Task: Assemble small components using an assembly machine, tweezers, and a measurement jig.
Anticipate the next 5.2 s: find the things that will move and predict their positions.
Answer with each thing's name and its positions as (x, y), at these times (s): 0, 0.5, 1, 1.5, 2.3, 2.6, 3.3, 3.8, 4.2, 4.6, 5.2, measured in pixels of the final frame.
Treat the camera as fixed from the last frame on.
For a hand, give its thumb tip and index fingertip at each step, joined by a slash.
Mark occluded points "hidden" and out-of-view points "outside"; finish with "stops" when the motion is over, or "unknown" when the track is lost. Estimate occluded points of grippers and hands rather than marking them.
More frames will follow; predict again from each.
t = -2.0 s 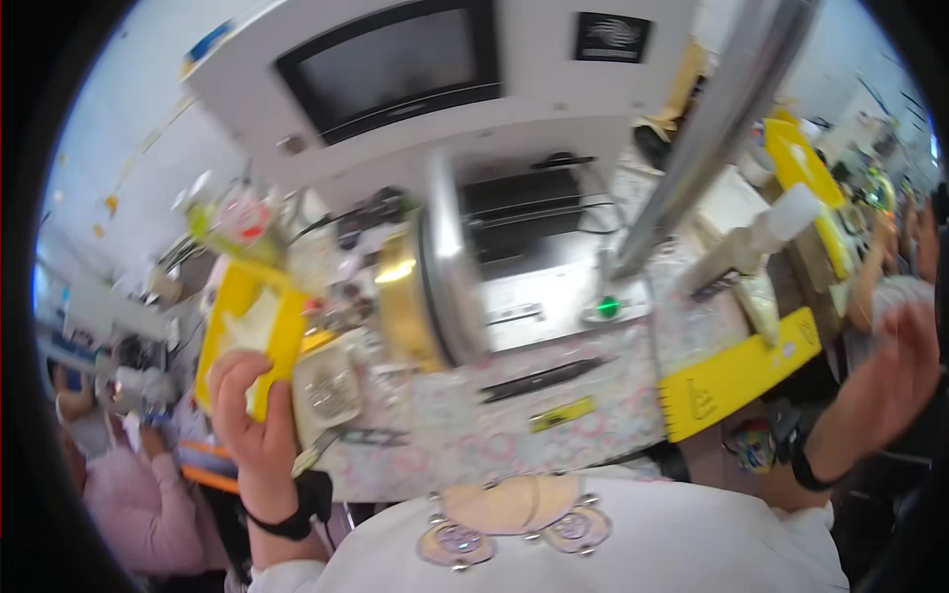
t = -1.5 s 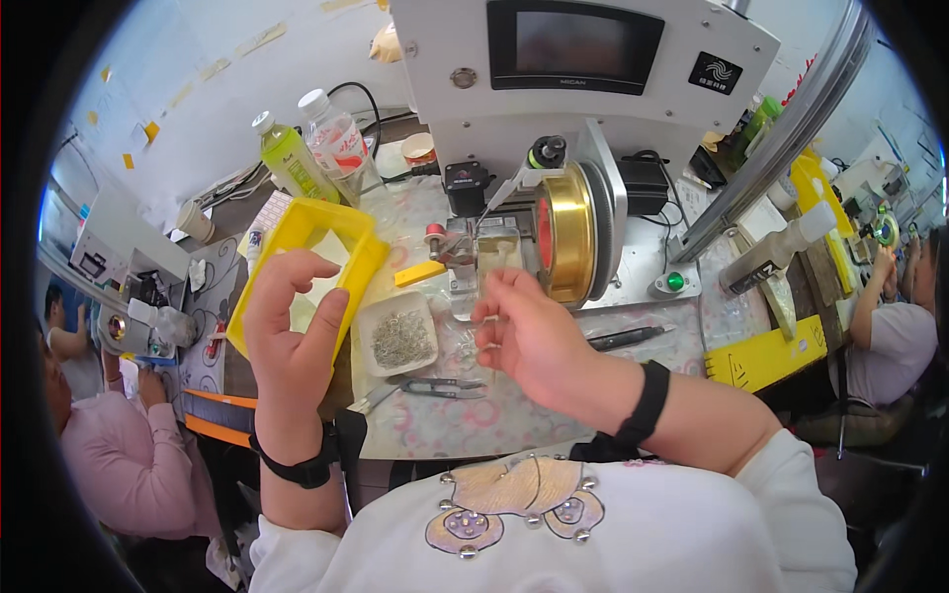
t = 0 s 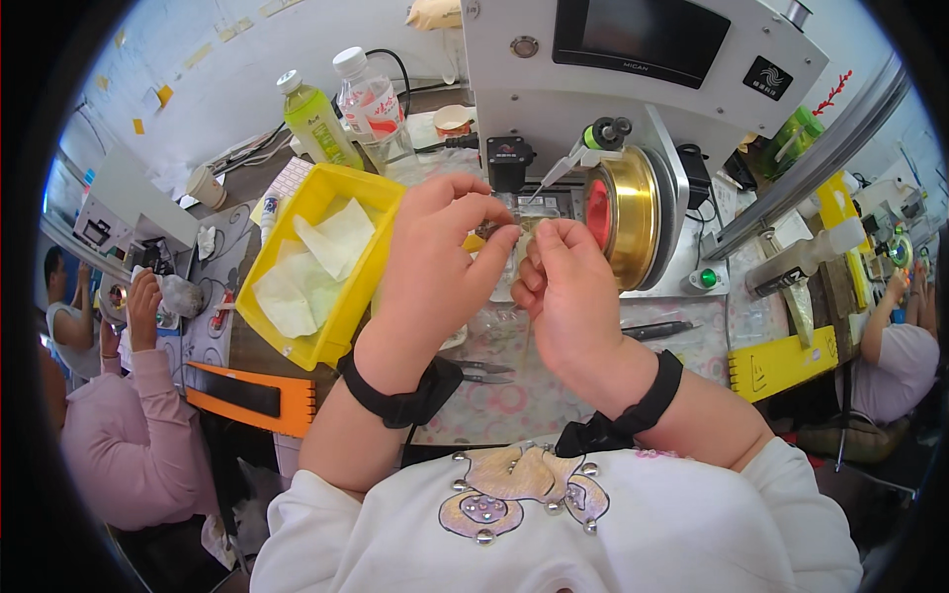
small white glue bottle with teal nozzle: (844, 237) (844, 237) (844, 237) (844, 237) (844, 237) (844, 237) (898, 373) (620, 261) (615, 267) (610, 265) (907, 300)
small thread-wrapped fishhook with line: (526, 227) (527, 222) (524, 234) (531, 235) hidden hidden hidden (525, 253) (529, 252) hidden hidden
left hand: (503, 232)/(498, 220) (508, 228)/(507, 222) (505, 247)/(504, 235) (505, 243)/(510, 230) (440, 266)/(437, 271) (457, 253)/(452, 259) (503, 248)/(506, 243) (506, 259)/(507, 249) (512, 258)/(511, 249) unknown
right hand: (543, 223)/(538, 235) (540, 221)/(534, 233) (543, 233)/(534, 239) (541, 237)/(536, 241) (859, 241)/(875, 231) (855, 238)/(849, 220) (903, 457)/(919, 386) (664, 361)/(678, 260) (679, 367)/(682, 259) (670, 373)/(675, 254) (909, 323)/(925, 298)

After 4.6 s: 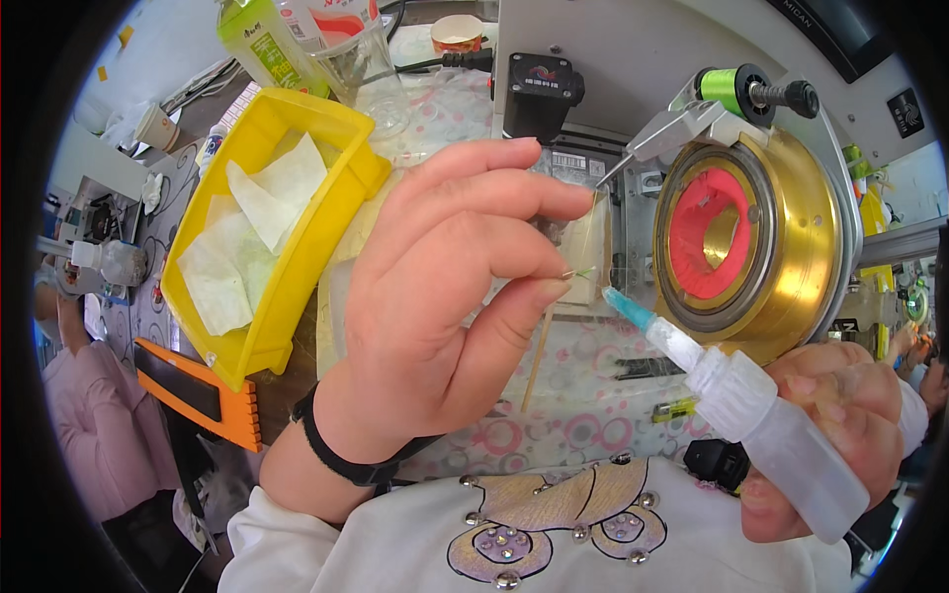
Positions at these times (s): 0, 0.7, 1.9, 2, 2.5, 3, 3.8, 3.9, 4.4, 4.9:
small white glue bottle with teal nozzle: (778, 440) hidden (910, 309) stops
black thread snips: (703, 371) (703, 371) (658, 369) (650, 369) (753, 489) (631, 467) (692, 465) (700, 467) (891, 364) (844, 345)
small thread-wrapped fishhook with line: hidden hidden hidden (548, 262) (552, 273) (561, 280) (574, 282) (570, 285) (565, 278) (570, 284)

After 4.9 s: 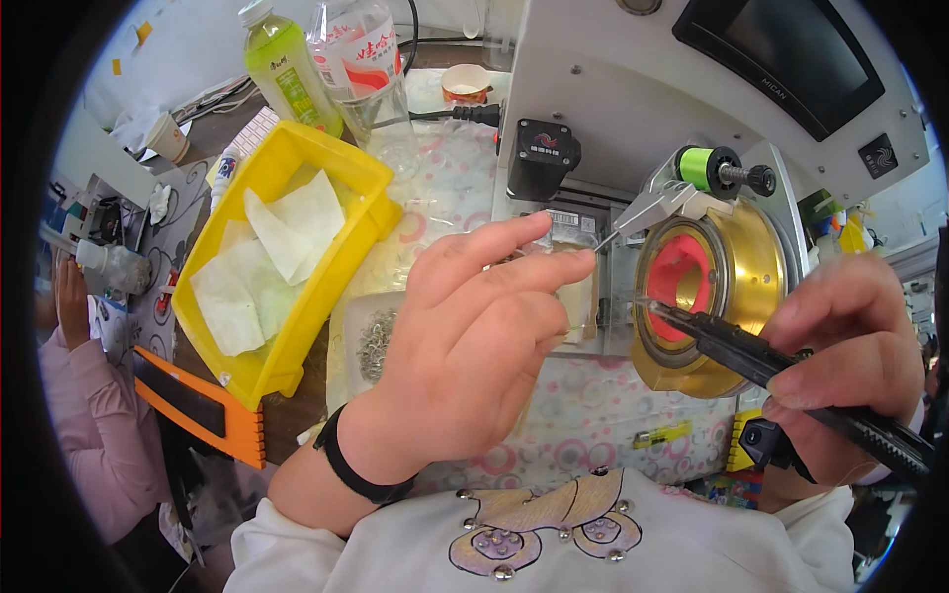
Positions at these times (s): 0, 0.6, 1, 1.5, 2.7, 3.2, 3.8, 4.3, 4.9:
black thread snips: (778, 374) (734, 380) (699, 402) (828, 510) (664, 414) stops
small thread-wrapped fishhook with line: (570, 327) (576, 334) (574, 341) hidden hidden (793, 447) (797, 462) (780, 590) (775, 584)
left hand: (534, 324)/(545, 321) (541, 321)/(545, 324) (535, 321)/(541, 329) (528, 317)/(541, 315) (645, 330)/(672, 289) (776, 460)/(788, 455) (779, 463)/(801, 462) (799, 577)/(773, 577) (748, 576)/outside
right hand: (757, 414)/(785, 400) (727, 434)/(739, 428) (720, 463)/(727, 443) (737, 496)/(732, 479) (774, 342)/(780, 341) (788, 448)/(815, 442) (828, 432)/(884, 399) (793, 299)/(814, 293) (805, 503)/(829, 461)

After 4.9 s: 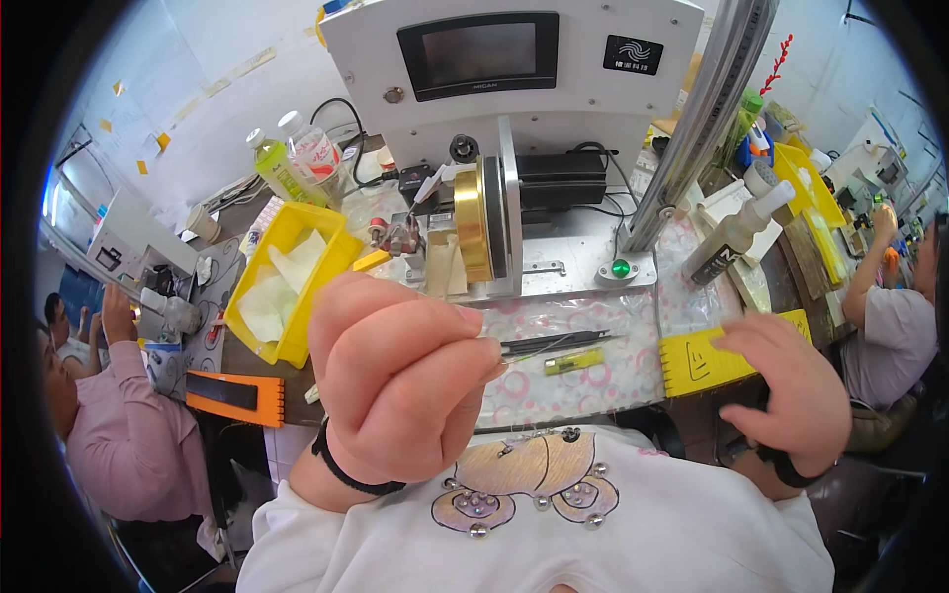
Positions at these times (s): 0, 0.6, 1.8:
small thread-wrapped fishhook with line: (503, 350) (596, 562) (630, 528)
left hand: (487, 350)/(494, 347) (551, 539)/(553, 572) (589, 515)/(611, 558)
right hand: (747, 395)/(741, 333) (612, 577)/outside (655, 533)/(701, 568)

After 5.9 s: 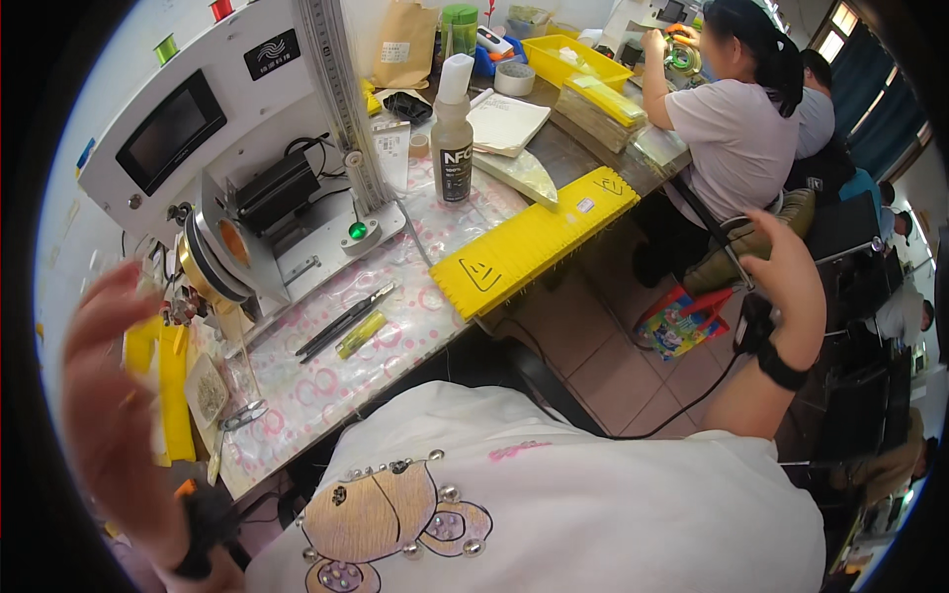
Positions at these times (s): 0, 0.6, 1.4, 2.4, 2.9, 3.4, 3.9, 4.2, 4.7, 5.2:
left hand: (148, 351)/(138, 327) (458, 275)/(466, 262) (434, 330)/(453, 275) (433, 336)/(462, 285) (446, 335)/(464, 289) (462, 323)/(471, 285) (466, 323)/(475, 289) (466, 322)/(464, 289) (469, 326)/(474, 289) (479, 330)/(468, 277)
right hand: (749, 251)/(742, 227) (504, 289)/(508, 275) (754, 239)/(751, 251) (552, 277)/(556, 271) (612, 258)/(627, 218) unknown

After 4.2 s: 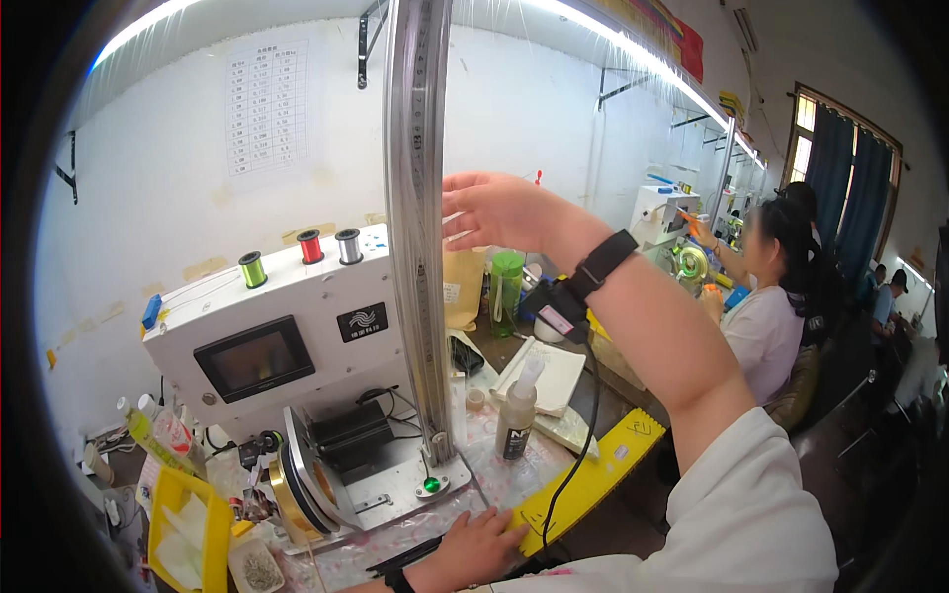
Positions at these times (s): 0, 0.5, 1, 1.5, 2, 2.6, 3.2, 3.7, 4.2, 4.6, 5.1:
small white glue bottle with teal nozzle: (529, 372) (529, 372) (529, 372) (529, 372) (529, 372) (529, 372) (529, 372) (529, 372) (525, 372) (516, 396) (468, 485)
NFC plastic bottle with black label: (515, 424) (515, 424) (515, 424) (515, 424) (515, 424) (515, 424) (515, 424) (515, 424) (509, 413) (507, 434) (472, 512)
left hand: (519, 551)/(517, 527) (522, 555)/(526, 527) (531, 557)/(521, 519) (532, 554)/(524, 518) (538, 552)/(525, 521) (538, 555)/(525, 528) (538, 551)/(528, 526) (510, 487)/(489, 467) (524, 434)/(485, 385) (522, 443)/(496, 416) (489, 529)/(468, 475)
right hand: (441, 203)/(421, 199) (762, 342)/(750, 315) (613, 420)/(613, 402) (691, 371)/(683, 384) (596, 273)/(593, 281) (475, 262)/(482, 233) (582, 233)/(582, 253) (580, 202)/(581, 232) (579, 208)/(579, 236) (576, 228)/(575, 257) (657, 183)/(653, 211)

